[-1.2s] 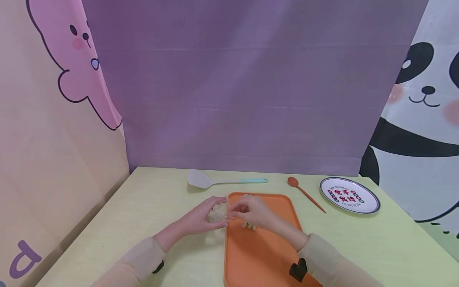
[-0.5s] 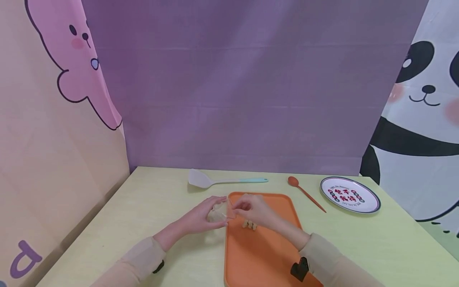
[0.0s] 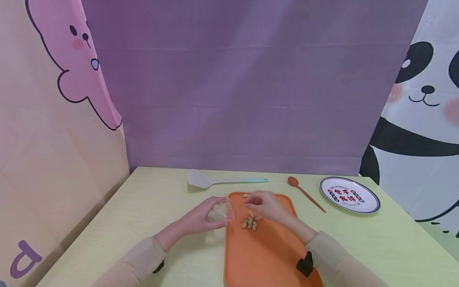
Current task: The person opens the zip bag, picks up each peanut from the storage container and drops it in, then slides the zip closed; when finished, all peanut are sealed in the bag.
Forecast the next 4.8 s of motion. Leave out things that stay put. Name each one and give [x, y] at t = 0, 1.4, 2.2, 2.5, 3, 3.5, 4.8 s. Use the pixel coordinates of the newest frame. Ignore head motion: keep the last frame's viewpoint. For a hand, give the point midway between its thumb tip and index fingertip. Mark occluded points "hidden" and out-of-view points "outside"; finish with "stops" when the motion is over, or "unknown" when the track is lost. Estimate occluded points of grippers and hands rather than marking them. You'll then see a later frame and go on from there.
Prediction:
peanut in shell: [257, 218] [257, 217] [256, 216] [255, 211] [244, 206] [232, 208] hidden
right hand: [252, 203] [266, 215] [266, 214] [263, 210] [250, 204] [240, 207] [242, 207]

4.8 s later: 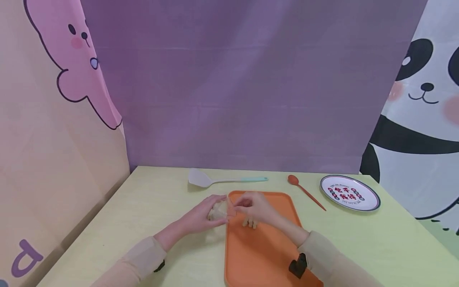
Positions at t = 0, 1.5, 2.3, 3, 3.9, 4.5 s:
peanut in shell: hidden [247, 194] [247, 199] [247, 200] [246, 201] [230, 208]
right hand: [242, 205] [255, 190] [255, 196] [257, 200] [256, 200] [242, 208]

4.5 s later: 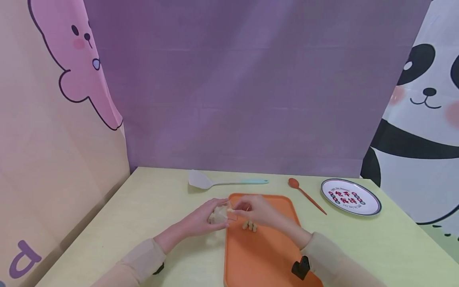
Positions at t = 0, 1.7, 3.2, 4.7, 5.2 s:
peanut in shell: [252, 215] [252, 215] [251, 215] [234, 212] hidden

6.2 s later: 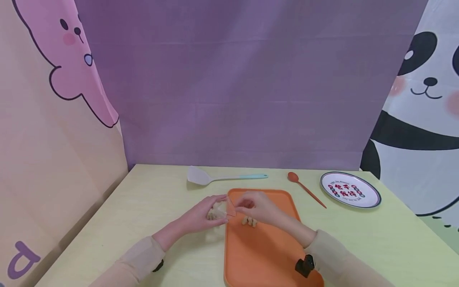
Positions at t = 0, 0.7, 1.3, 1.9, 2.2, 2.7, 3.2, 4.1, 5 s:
peanut in shell: [254, 223] [254, 223] [251, 226] [251, 226] [250, 222] [242, 211] [227, 215] hidden hidden
right hand: [244, 207] [261, 215] [262, 223] [262, 223] [261, 219] [252, 211] [241, 211] [244, 205] [256, 211]

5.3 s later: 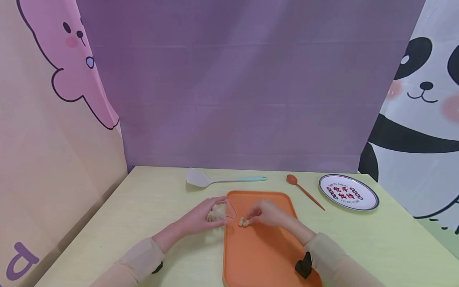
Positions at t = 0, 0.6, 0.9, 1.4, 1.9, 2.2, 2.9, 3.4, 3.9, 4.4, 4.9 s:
peanut in shell: [247, 223] [247, 224] [246, 221] [243, 221] [230, 208] [225, 212] hidden hidden hidden hidden hidden
right hand: [256, 217] [258, 220] [258, 219] [253, 220] [241, 209] [237, 211] [237, 212] [240, 208] [246, 204] [245, 213] [247, 219]

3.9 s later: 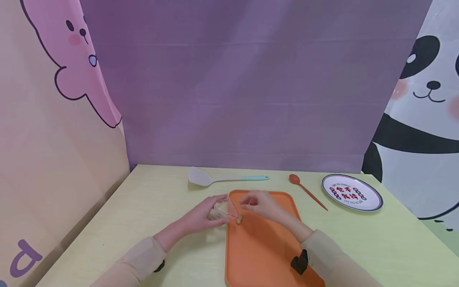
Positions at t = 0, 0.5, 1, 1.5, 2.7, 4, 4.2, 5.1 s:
peanut in shell: [239, 219] [239, 219] [239, 222] [237, 225] [241, 227] [227, 213] hidden hidden
left hand: [237, 205] [237, 205] [237, 206] [237, 205] [237, 206] [237, 206] [238, 206] [229, 195]
right hand: [249, 204] [247, 212] [249, 219] [249, 223] [252, 223] [240, 209] [241, 209] [242, 205]

